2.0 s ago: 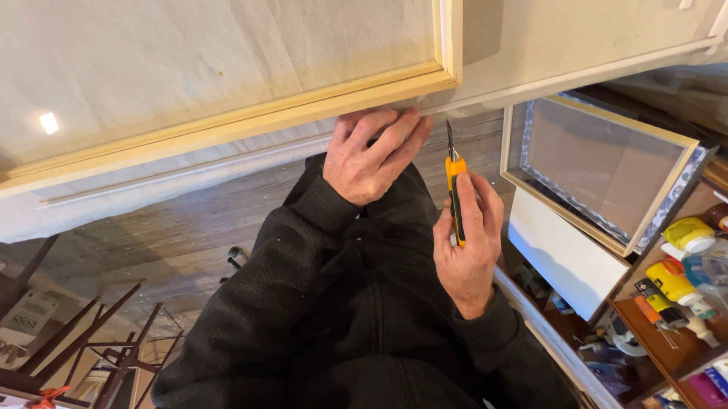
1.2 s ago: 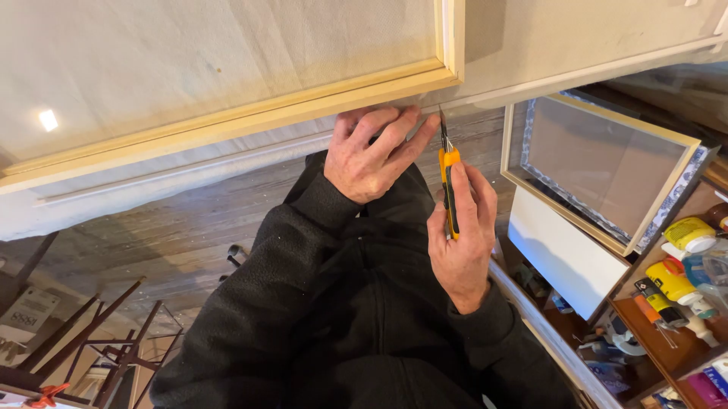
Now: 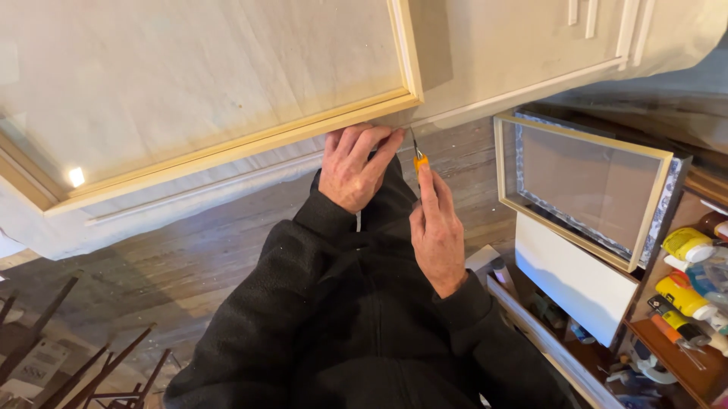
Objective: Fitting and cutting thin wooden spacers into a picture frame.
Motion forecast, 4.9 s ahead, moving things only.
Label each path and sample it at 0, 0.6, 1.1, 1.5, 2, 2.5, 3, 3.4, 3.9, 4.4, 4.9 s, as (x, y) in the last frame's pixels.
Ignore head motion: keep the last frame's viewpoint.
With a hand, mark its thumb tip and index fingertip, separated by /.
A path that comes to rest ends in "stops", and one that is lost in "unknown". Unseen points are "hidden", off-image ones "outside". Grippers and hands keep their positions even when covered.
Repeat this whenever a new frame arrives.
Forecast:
yellow and black utility knife: (422, 169) (423, 163) (419, 157) (416, 154) (418, 167) (417, 167) (412, 162) (409, 160) (411, 165) (512, 140) (490, 95)
long thin white spacer strip: (256, 172) (258, 170) (255, 174) (158, 207) (113, 217) (111, 219) (100, 221) (96, 221) (103, 217) (156, 204) (255, 157)
short white spacer offcut: hidden hidden hidden hidden hidden hidden hidden hidden (530, 88) (530, 88) (555, 72)
left hand: (390, 143)/(407, 130) (388, 138)/(409, 130) (396, 132)/(401, 131) (416, 116)/(456, 98) (406, 100)/(467, 93) (408, 100)/(465, 90) (400, 98)/(460, 91) (402, 97)/(459, 92) (399, 100)/(453, 94) (397, 112)/(446, 98) (351, 134)/(362, 130)
right hand: (422, 199)/(423, 164) (424, 197)/(422, 160) (422, 196)/(422, 158) (414, 201)/(418, 159) (413, 203)/(418, 160) (413, 202)/(416, 160) (412, 195)/(414, 159) (411, 194)/(413, 157) (409, 195)/(418, 157) (493, 140)/(512, 124) (488, 98)/(491, 81)

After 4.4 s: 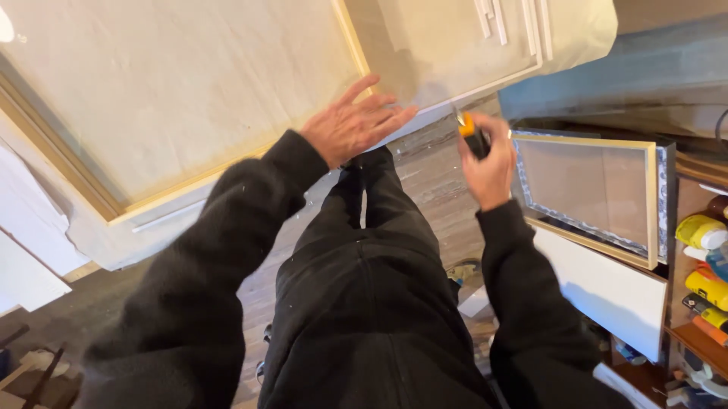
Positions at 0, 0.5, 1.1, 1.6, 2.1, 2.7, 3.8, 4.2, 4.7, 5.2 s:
yellow and black utility knife: (472, 135) (450, 103) outside (459, 90) (438, 110) (408, 83) (391, 109) (388, 108) (394, 102) (387, 109)
long thin white spacer strip: (188, 209) (264, 168) (262, 174) (268, 173) (246, 168) (234, 161) (235, 157) (231, 167) stops
short white spacer offcut: (483, 90) (497, 79) outside hidden hidden hidden hidden hidden hidden hidden
left hand: (375, 123)/(411, 106) (339, 142)/(348, 140) (333, 151)/(342, 141) (328, 165)/(331, 149) (335, 155)/(334, 136) (322, 139)/(321, 120) (315, 131)/(324, 139) (309, 135)/(314, 143) (297, 149)/(307, 149) (303, 151)/(314, 144)
right hand: (457, 137)/(469, 122) (450, 106)/(448, 91) (535, 4)/outside (441, 110)/(450, 87) (413, 128)/(415, 108) (384, 98)/(387, 82) (391, 119)/(388, 107) (384, 124)/(387, 108) stops

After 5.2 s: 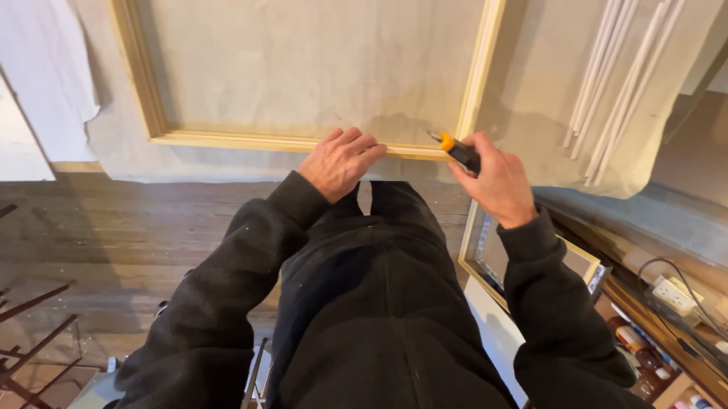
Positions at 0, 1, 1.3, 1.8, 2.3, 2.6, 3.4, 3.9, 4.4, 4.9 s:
yellow and black utility knife: (460, 151) (468, 156) (464, 158) (464, 160) (458, 160) (457, 164) (470, 166) (482, 133) (494, 134) (602, 121)
long thin white spacer strip: (301, 141) (301, 143) (299, 142) (301, 144) (300, 142) (301, 142) (298, 138) (300, 132) (319, 138) (336, 175)
left hand: (366, 152)/(381, 151) (376, 156)/(369, 156) (384, 157)/(378, 158) (382, 156)/(377, 159) (380, 154)/(377, 160) (390, 141)/(386, 149) (392, 138)/(388, 143) (390, 135)/(389, 139) (414, 136)/(413, 136) (430, 187)/(445, 160)
right hand: (449, 166)/(463, 148) (475, 166)/(468, 147) (470, 168)/(464, 150) (469, 170)/(467, 153) (472, 168)/(469, 153) (468, 172)/(462, 152) (472, 174)/(471, 155) (468, 149)/(483, 132) (469, 154)/(489, 133) (556, 137)/(588, 124)

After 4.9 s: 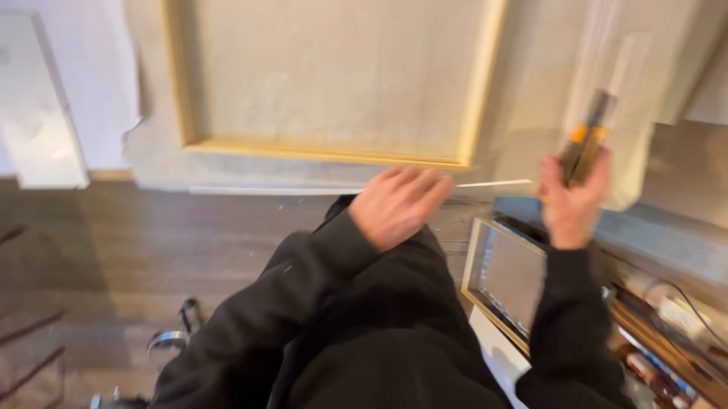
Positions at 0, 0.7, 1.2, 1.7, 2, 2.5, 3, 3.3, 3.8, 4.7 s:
yellow and black utility knife: (585, 145) (514, 139) stops
long thin white spacer strip: (347, 189) (377, 210) (195, 392) outside outside outside outside outside outside outside
left hand: (433, 200)/(448, 176) (366, 231)/(374, 223) (236, 340)/(241, 321) outside/(79, 399) outside outside outside outside outside outside
right hand: (545, 160)/(573, 148) (462, 173)/(470, 144) (251, 305)/(256, 295) (72, 386)/(74, 381) outside outside outside outside outside outside

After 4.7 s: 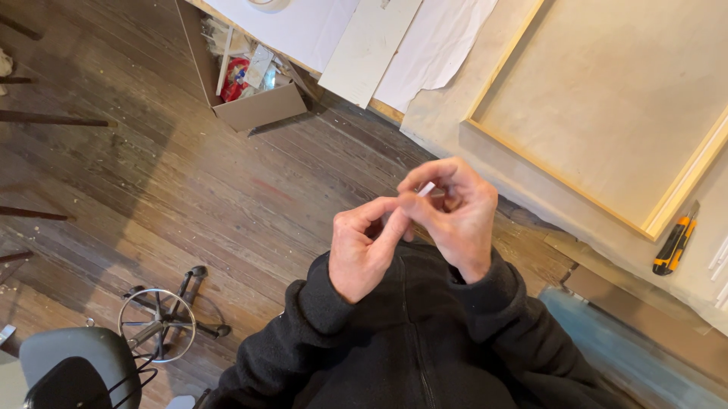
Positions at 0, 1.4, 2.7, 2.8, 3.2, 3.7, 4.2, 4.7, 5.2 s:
long thin white spacer strip: (425, 190) (425, 198) (391, 220) (391, 218) (390, 222) (420, 193) (418, 188) (413, 190) (412, 191)
left hand: (408, 209)/(417, 229) (413, 212)/(423, 229) (413, 208)/(421, 201) (414, 207)/(421, 199) (412, 204)/(424, 207) (414, 200)/(424, 206) (411, 198)/(421, 202) stops
right hand: (406, 190)/(415, 188) (433, 197)/(425, 180) (418, 188)/(424, 191) (415, 191)/(419, 193) (420, 191)/(420, 195) (434, 189)/(422, 191) (436, 182)/(418, 190) (424, 186)/(414, 188) (424, 185)/(414, 185)

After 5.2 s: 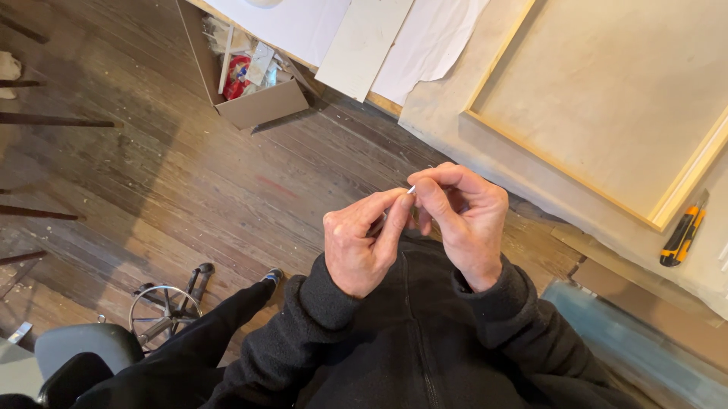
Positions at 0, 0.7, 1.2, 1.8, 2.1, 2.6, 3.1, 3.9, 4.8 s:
long thin white spacer strip: (411, 191) (414, 186) (410, 191) (412, 186) (420, 196) (420, 200) (423, 204) (422, 204) (413, 193)
left hand: (409, 197)/(420, 198) (405, 194)/(418, 203) (404, 197)/(417, 208) (403, 195)/(416, 206) (407, 203)/(420, 222) (411, 211)/(426, 184) (415, 216)/(431, 193) (415, 215)/(432, 191) (403, 207)/(421, 185)
right hand: (423, 184)/(413, 184) (431, 180)/(414, 192) (419, 179)/(412, 188) (420, 190)/(410, 187) (437, 190)/(421, 185) (427, 194)/(430, 195) (430, 200)/(428, 207) (427, 198)/(429, 198) (432, 190)/(439, 182)

